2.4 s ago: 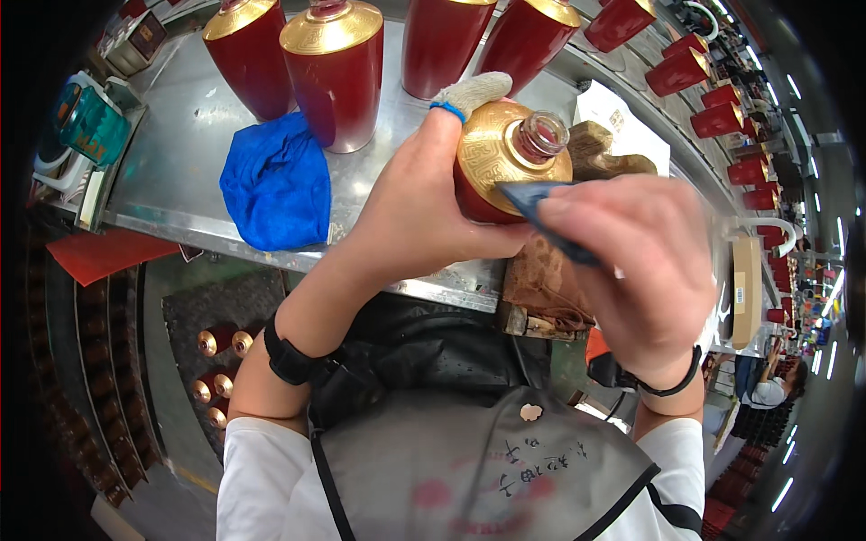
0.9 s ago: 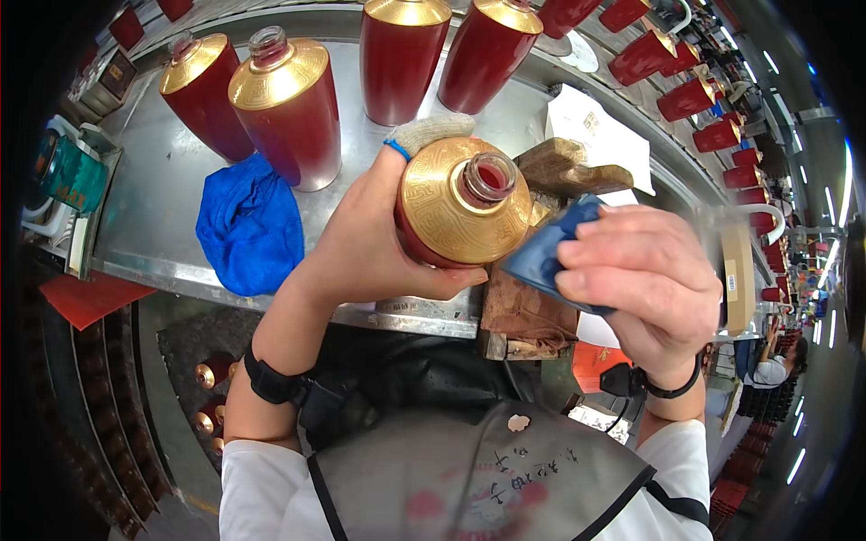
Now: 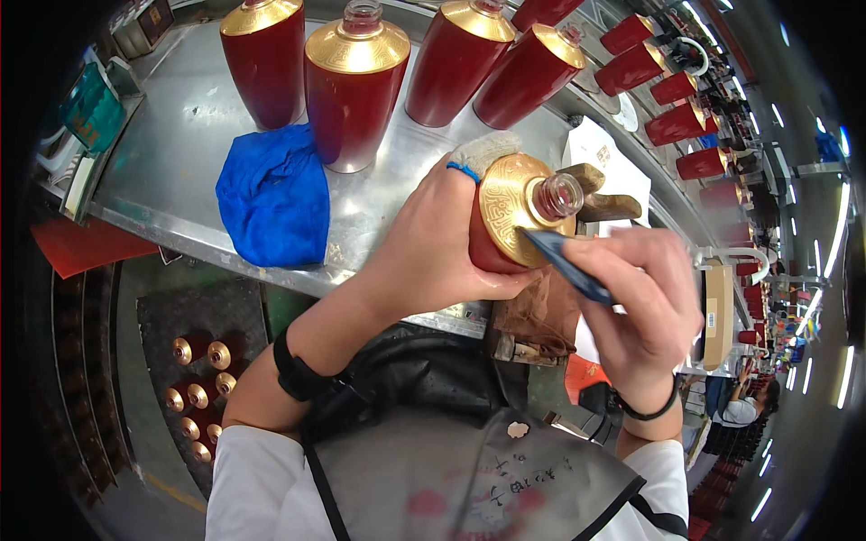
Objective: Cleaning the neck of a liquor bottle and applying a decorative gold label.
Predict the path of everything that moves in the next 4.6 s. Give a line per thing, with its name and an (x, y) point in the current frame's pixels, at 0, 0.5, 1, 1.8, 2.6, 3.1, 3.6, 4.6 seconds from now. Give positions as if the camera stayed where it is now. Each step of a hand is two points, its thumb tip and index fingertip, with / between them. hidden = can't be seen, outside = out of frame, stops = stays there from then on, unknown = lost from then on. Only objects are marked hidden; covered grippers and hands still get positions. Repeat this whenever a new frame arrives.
red bottle with gold shoulder: (518, 216) (506, 222) (511, 221) (498, 221) (486, 230) (487, 224) (492, 226) (494, 222)
blue squeegee: (566, 264) (582, 271) (535, 294) (531, 294) (530, 313) (518, 292) (509, 340) (547, 324)
left hand: (519, 276)/(504, 152) (500, 278)/(510, 121) (530, 287)/(494, 179) (483, 282)/(500, 147) (486, 296)/(492, 128) (506, 284)/(497, 167) (517, 290)/(484, 190) (524, 267)/(485, 161)
right hand: (582, 290)/(577, 241) (567, 276)/(581, 235) (546, 305)/(528, 265) (536, 307)/(525, 268) (535, 319)/(524, 283) (527, 310)/(520, 272) (527, 337)/(496, 311) (536, 315)/(529, 284)

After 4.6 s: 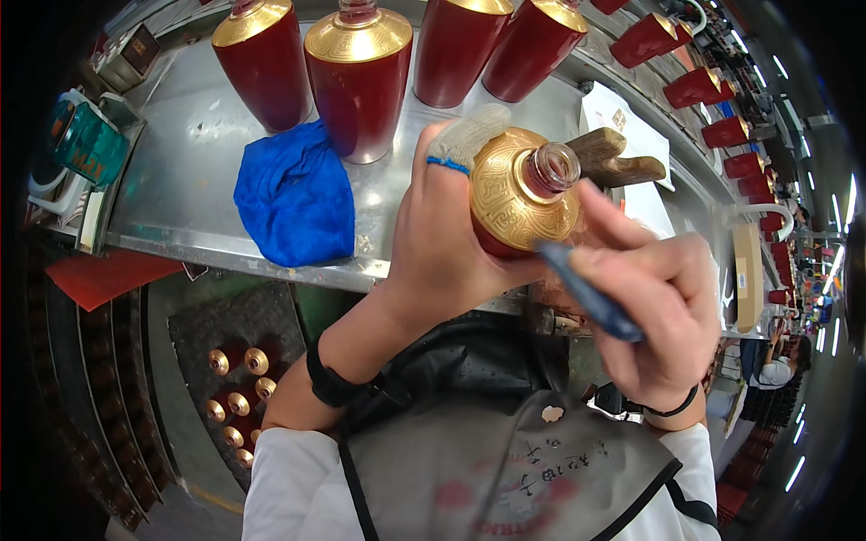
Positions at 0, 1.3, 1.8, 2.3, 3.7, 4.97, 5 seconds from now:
red bottle with gold shoulder: (522, 195) (515, 197) (505, 189) (519, 186) (509, 193) (515, 188) (517, 187)
blue squeegee: (589, 292) (588, 281) (609, 275) (580, 239) (562, 272) (542, 276) (545, 271)
left hand: (557, 237)/(505, 133) (554, 253)/(510, 137) (514, 240)/(450, 75) (547, 259)/(504, 129) (521, 255)/(490, 100) (529, 251)/(503, 105) (529, 248)/(504, 111)
right hand: (576, 285)/(569, 252) (581, 287)/(573, 246) (598, 275)/(597, 236) (585, 262)/(565, 218) (564, 285)/(554, 241) (549, 279)/(540, 241) (545, 278)/(533, 241)

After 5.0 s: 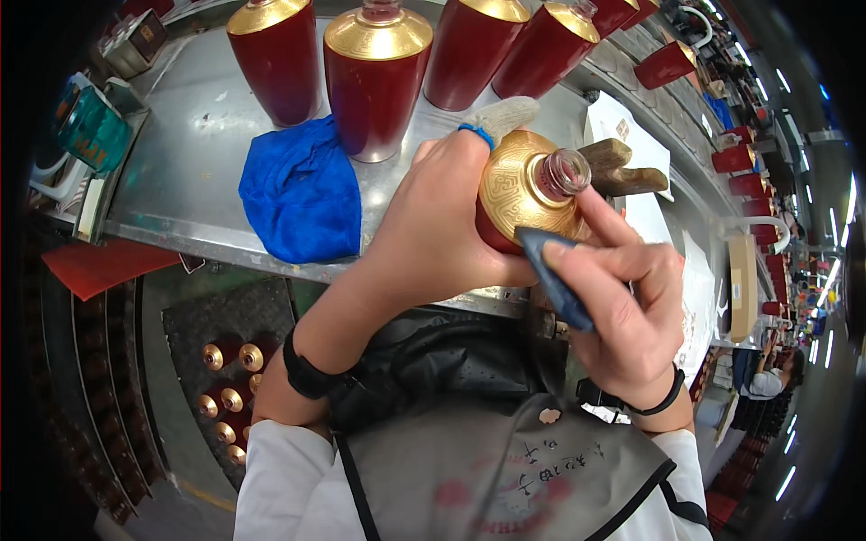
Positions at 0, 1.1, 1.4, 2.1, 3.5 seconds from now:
red bottle with gold shoulder: (529, 193) (520, 208) (545, 200) (531, 197) outside
blue squeegee: (555, 277) (593, 285) (563, 279) (527, 320) (745, 322)
left hand: (536, 254)/(520, 119) (514, 257)/(497, 109) (546, 238)/(532, 139) (550, 257)/(488, 134) unknown
right hand: (553, 284)/(546, 248) (591, 287)/(581, 250) (585, 277)/(570, 241) (563, 308)/(545, 286) (751, 320)/(762, 307)

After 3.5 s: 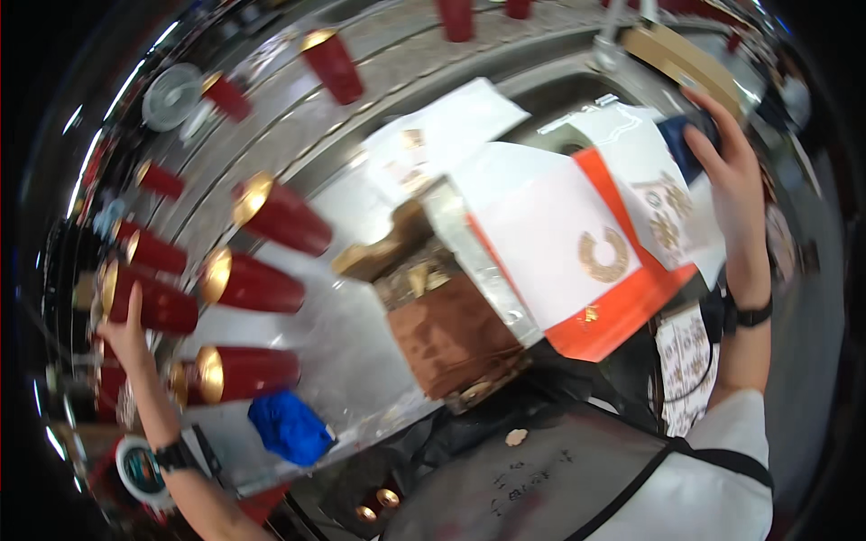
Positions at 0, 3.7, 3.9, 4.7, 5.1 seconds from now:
blue squeegee: (687, 142) (795, 463) (803, 406) (658, 65) (619, 90)
sheet of gold ring decals: hidden (827, 385) hidden (599, 66) (570, 96)

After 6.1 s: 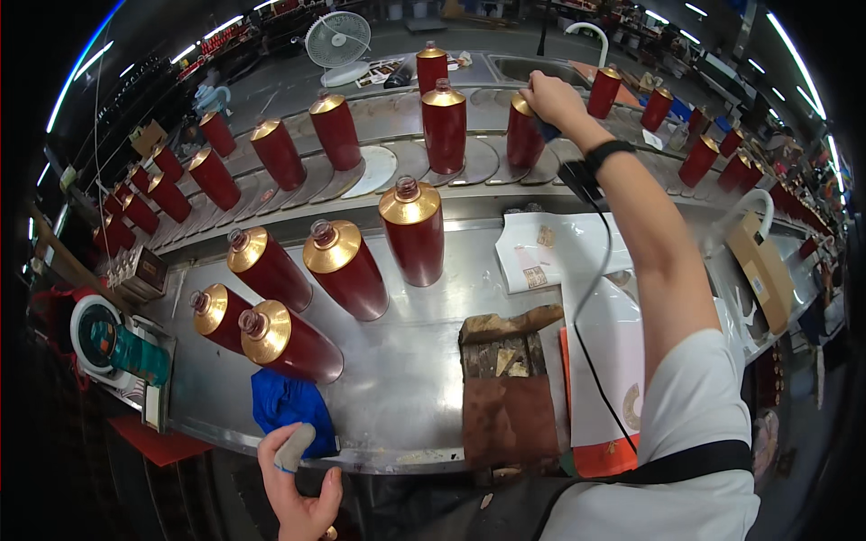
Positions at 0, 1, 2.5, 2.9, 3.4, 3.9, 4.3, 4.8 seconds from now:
blue squeegee: (547, 127) (591, 254) (675, 388) (671, 347) hidden hidden hidden (631, 451)
red bottle with gold shoulder: (525, 131) (512, 420) (416, 410) (437, 427) (409, 434) (403, 430) (407, 389) (405, 403)
gold ring-shaped label: (633, 406) (633, 406) (625, 368) (625, 347) (645, 307) (674, 276) (647, 331) (563, 416)
left hand: (335, 472)/(307, 434) (476, 348)/(542, 330) (378, 439)/(367, 352) (431, 447)/(345, 366) (432, 451)/(366, 355) (384, 366)/(401, 343) (368, 308)/(403, 306) (440, 428)/(366, 335)
right hand: (519, 89)/(532, 87) (502, 233)/(519, 257) (645, 372)/(659, 345) (636, 333)/(647, 296) (647, 298)/(656, 305) (685, 248)/(689, 246) (664, 296)/(658, 291) (569, 402)/(568, 385)

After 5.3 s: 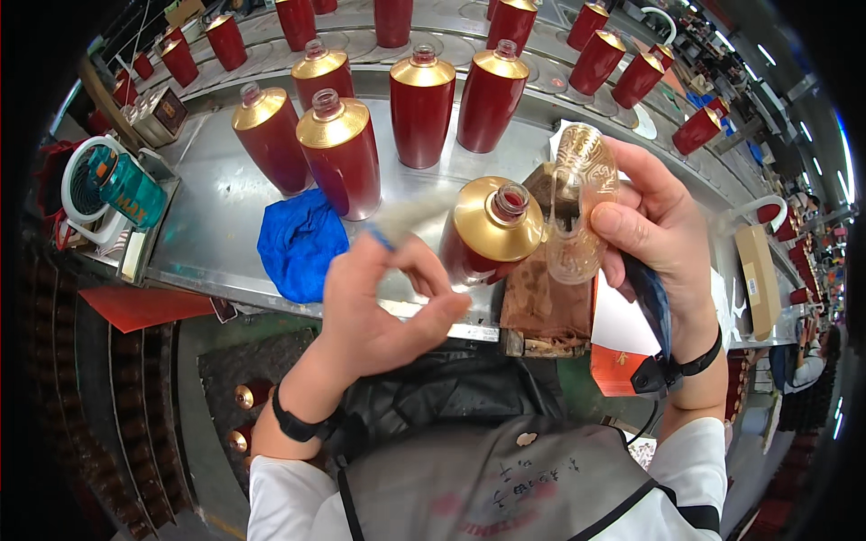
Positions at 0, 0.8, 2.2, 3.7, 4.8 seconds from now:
blue squeegee: (648, 298) (561, 310) (558, 308) (567, 293) (567, 296)
gold ring-shaped label: (579, 200) (505, 212) stops
left hand: (464, 302)/(430, 189) (470, 236)/(431, 151) (466, 218)/(425, 142) (478, 192)/(454, 191) (465, 188)/(460, 174)
right hand: (592, 213)/(575, 138) (534, 231)/(540, 214) (522, 232)/(531, 217) (529, 219)/(534, 210) (532, 219)/(535, 207)

